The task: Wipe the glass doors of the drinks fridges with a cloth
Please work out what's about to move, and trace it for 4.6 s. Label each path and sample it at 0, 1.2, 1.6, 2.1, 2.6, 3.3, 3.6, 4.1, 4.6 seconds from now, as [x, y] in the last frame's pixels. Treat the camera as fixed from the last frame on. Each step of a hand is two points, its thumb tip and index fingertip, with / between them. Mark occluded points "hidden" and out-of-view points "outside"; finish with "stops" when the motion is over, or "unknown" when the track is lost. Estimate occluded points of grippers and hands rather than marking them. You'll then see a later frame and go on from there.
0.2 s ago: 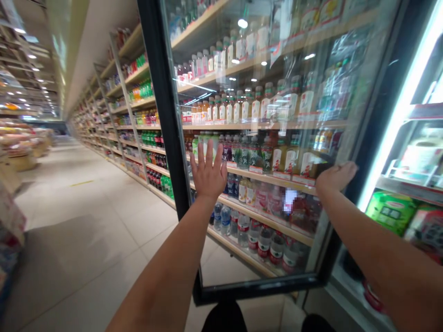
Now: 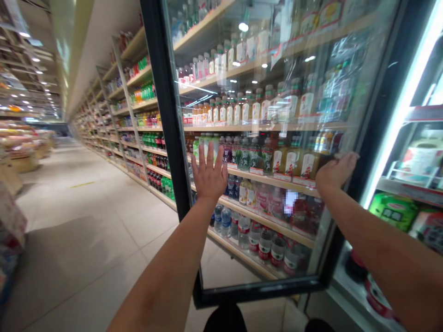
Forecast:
small grey-brown cloth: [344, 162] [323, 178] [328, 170] [250, 186] [246, 164] [335, 166] [267, 146] [248, 162] [329, 175]
right hand: [336, 157]/[346, 147] [315, 174]/[326, 161] [320, 169]/[332, 155] [250, 194]/[236, 186] [248, 173]/[236, 162] [328, 162]/[338, 150] [264, 164]/[257, 148] [244, 173]/[233, 160] [323, 172]/[332, 160]

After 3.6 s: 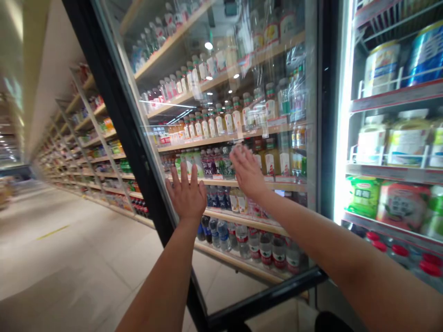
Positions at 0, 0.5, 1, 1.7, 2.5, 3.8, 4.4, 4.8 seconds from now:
small grey-brown cloth: [241, 155] [226, 174] [303, 170] [248, 143] [222, 186] [188, 181] [215, 149] [214, 135]
left hand: [202, 182]/[195, 165] [203, 181]/[195, 165] [203, 181]/[195, 165] [202, 181]/[195, 165] [229, 195]/[219, 177] [197, 189]/[188, 171] [217, 153]/[221, 141] [224, 147]/[231, 132]
right hand: [241, 173]/[232, 159] [224, 186]/[210, 175] [297, 168]/[303, 156] [244, 161]/[238, 142] [237, 166]/[233, 146] [248, 150]/[250, 130] stops

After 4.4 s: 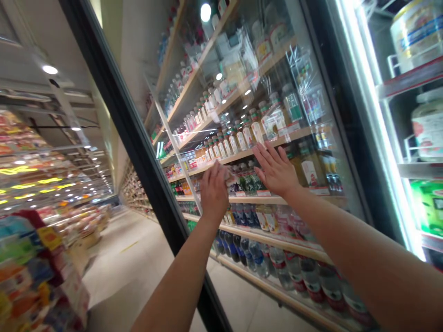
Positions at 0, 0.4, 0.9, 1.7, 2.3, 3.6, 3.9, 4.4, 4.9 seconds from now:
small grey-brown cloth: [220, 175] [218, 162] [230, 168] [228, 155] [259, 172] [243, 150] [261, 132] [238, 129] [224, 133]
left hand: [222, 178]/[225, 166] [230, 171]/[233, 155] [238, 179]/[240, 161] [246, 170]/[241, 148] [214, 153]/[206, 132] [201, 154]/[188, 135] [201, 154]/[189, 135] [206, 153]/[189, 137] [205, 157]/[189, 134]
right hand: [256, 168]/[253, 149] [256, 168]/[253, 149] [256, 168]/[253, 149] [255, 172]/[254, 149] [260, 174]/[248, 162] [235, 162]/[227, 144] [251, 141]/[249, 122] [229, 143]/[223, 127] [224, 149]/[208, 138]

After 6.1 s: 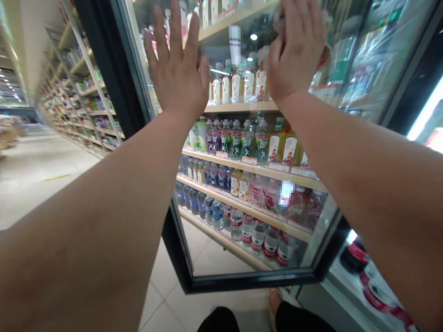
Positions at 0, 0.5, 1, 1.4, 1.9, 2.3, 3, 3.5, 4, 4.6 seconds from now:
small grey-brown cloth: [302, 26] [298, 25] [305, 21] [284, 39] [301, 34] [284, 49] [302, 52] [298, 54] [274, 75] [272, 80]
left hand: [207, 64]/[197, 15] [209, 63]/[197, 13] [213, 61]/[201, 9] [214, 60]/[204, 7] [222, 64]/outside [221, 61]/[203, 1] [211, 58]/[198, 15] [211, 55]/[193, 13] [213, 56]/[198, 8] [211, 56]/[198, 10]
right hand: [280, 52]/[281, 3] [272, 54]/[275, 8] [279, 53]/[281, 5] [267, 68]/[258, 25] [277, 66]/[276, 24] [265, 74]/[257, 34] [273, 75]/[273, 40] [274, 80]/[272, 42] [261, 97]/[251, 63] [257, 105]/[242, 75]

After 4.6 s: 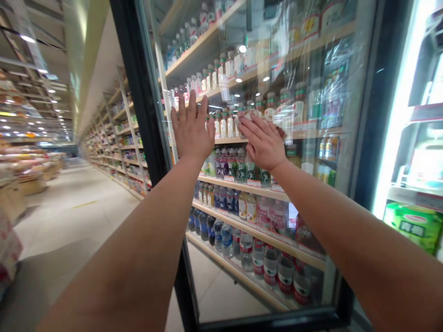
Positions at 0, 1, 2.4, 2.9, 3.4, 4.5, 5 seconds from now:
small grey-brown cloth: [258, 127] [333, 172] [245, 169] [274, 147] [335, 176] [253, 146] [246, 198]
left hand: [215, 119]/[207, 97] [219, 156]/[214, 125] [222, 177]/[216, 158] stops
right hand: [249, 143]/[237, 126] [320, 178]/[326, 158] [243, 176]/[229, 162] [263, 165]/[255, 148] [324, 180]/[330, 161] [235, 163]/[233, 139] [237, 211]/[227, 196]

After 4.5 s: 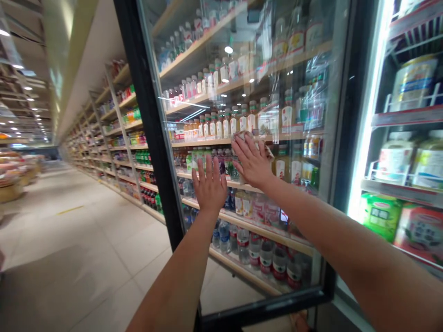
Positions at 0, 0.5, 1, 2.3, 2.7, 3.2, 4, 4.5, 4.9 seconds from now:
small grey-brown cloth: [249, 148] [243, 193] [244, 198] [249, 187] [248, 196] [244, 188] [248, 176] [230, 153] [217, 141]
left hand: [223, 175]/[216, 158] [222, 175]/[216, 158] [258, 216]/[259, 194] [250, 194]/[263, 181] [252, 199]/[259, 186] [243, 190]/[253, 176] [242, 180]/[260, 173] [239, 163]/[247, 147] [226, 157]/[241, 141]
right hand: [233, 162]/[231, 142] [235, 205]/[226, 192] [245, 215]/[236, 207] [277, 158]/[281, 140] stops

